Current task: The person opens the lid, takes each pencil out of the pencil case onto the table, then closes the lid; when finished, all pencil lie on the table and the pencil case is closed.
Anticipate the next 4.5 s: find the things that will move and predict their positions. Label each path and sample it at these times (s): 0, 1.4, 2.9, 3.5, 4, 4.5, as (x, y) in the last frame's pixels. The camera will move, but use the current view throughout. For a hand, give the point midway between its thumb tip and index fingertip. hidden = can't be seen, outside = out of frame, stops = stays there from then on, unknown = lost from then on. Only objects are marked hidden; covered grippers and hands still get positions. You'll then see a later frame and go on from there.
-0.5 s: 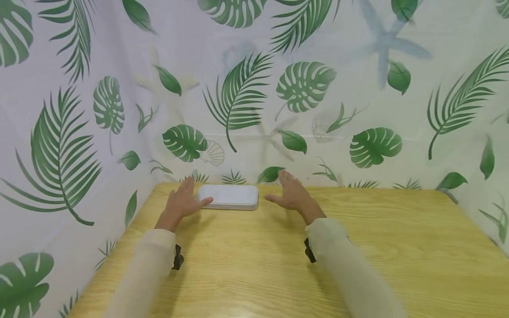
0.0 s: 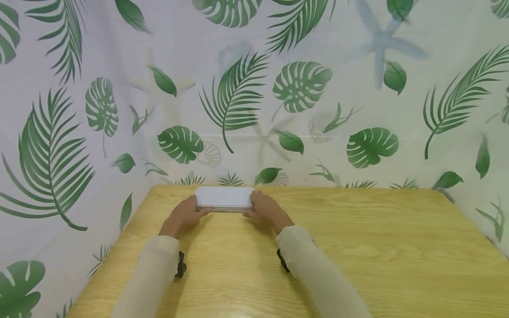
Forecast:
white pencil case: (225, 199) (268, 221) (279, 235) (278, 235) (278, 235) (279, 229)
left hand: (215, 199) (245, 227) (259, 227) (260, 229) (258, 222) (255, 219)
right hand: (257, 199) (307, 225) (285, 235) (284, 234) (288, 224) (284, 198)

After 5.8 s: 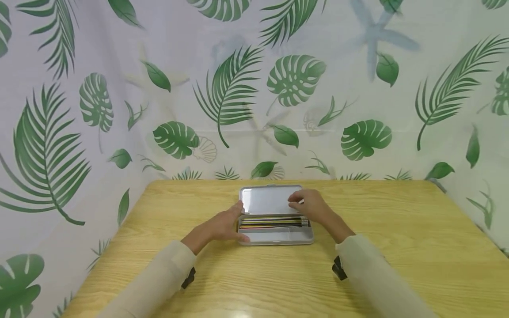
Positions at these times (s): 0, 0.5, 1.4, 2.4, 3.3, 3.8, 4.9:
black pencil: hidden hidden (272, 223) (310, 201) (347, 223) stops
right hand: (294, 200) (300, 215) (298, 219) (322, 207) (351, 224) unknown

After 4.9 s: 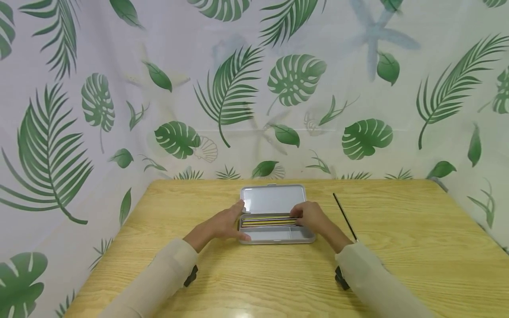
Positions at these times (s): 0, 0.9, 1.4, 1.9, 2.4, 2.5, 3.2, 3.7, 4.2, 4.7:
black pencil: hidden (273, 220) (300, 196) (336, 199) (353, 211) (354, 215) (353, 220) stops
right hand: (298, 215) (299, 215) (317, 206) (341, 205) (357, 218) (358, 220) (354, 216) (311, 207) (297, 215) (296, 217)

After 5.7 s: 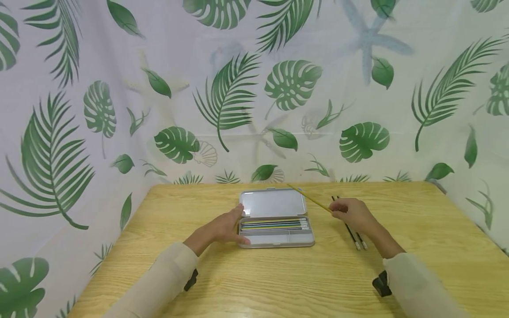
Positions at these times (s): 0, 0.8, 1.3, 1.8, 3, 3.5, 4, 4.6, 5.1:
yellow pencil: (312, 199) (358, 208) (360, 221) (364, 223) stops
yellow pencil: hidden hidden hidden hidden hidden (267, 221) (267, 221) (270, 230) (281, 213)
right hand: (332, 208) (361, 214) (362, 224) (359, 220) (298, 219) (297, 222) (297, 222) (296, 222) (303, 212)

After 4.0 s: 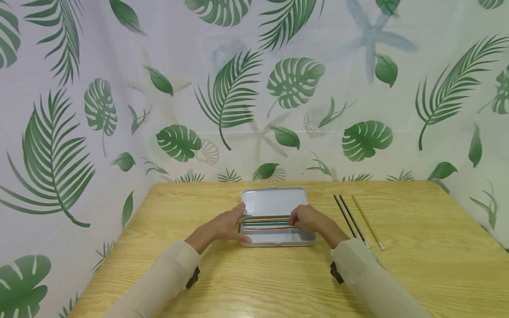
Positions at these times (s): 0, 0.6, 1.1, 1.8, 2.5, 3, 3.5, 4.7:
yellow pencil: (269, 219) (271, 229) (282, 212) (334, 198) (373, 219) (378, 222) stops
right hand: (299, 221) (298, 221) (304, 211) (340, 200) (374, 215) (381, 224) (366, 212) (298, 222)

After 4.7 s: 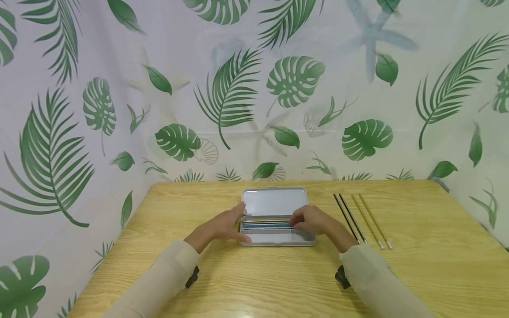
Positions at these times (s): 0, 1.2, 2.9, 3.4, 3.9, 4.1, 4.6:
dark blue pencil: (269, 226) (272, 225) (373, 207) (382, 220) stops
right hand: (298, 221) (298, 221) (374, 209) (384, 218) unknown

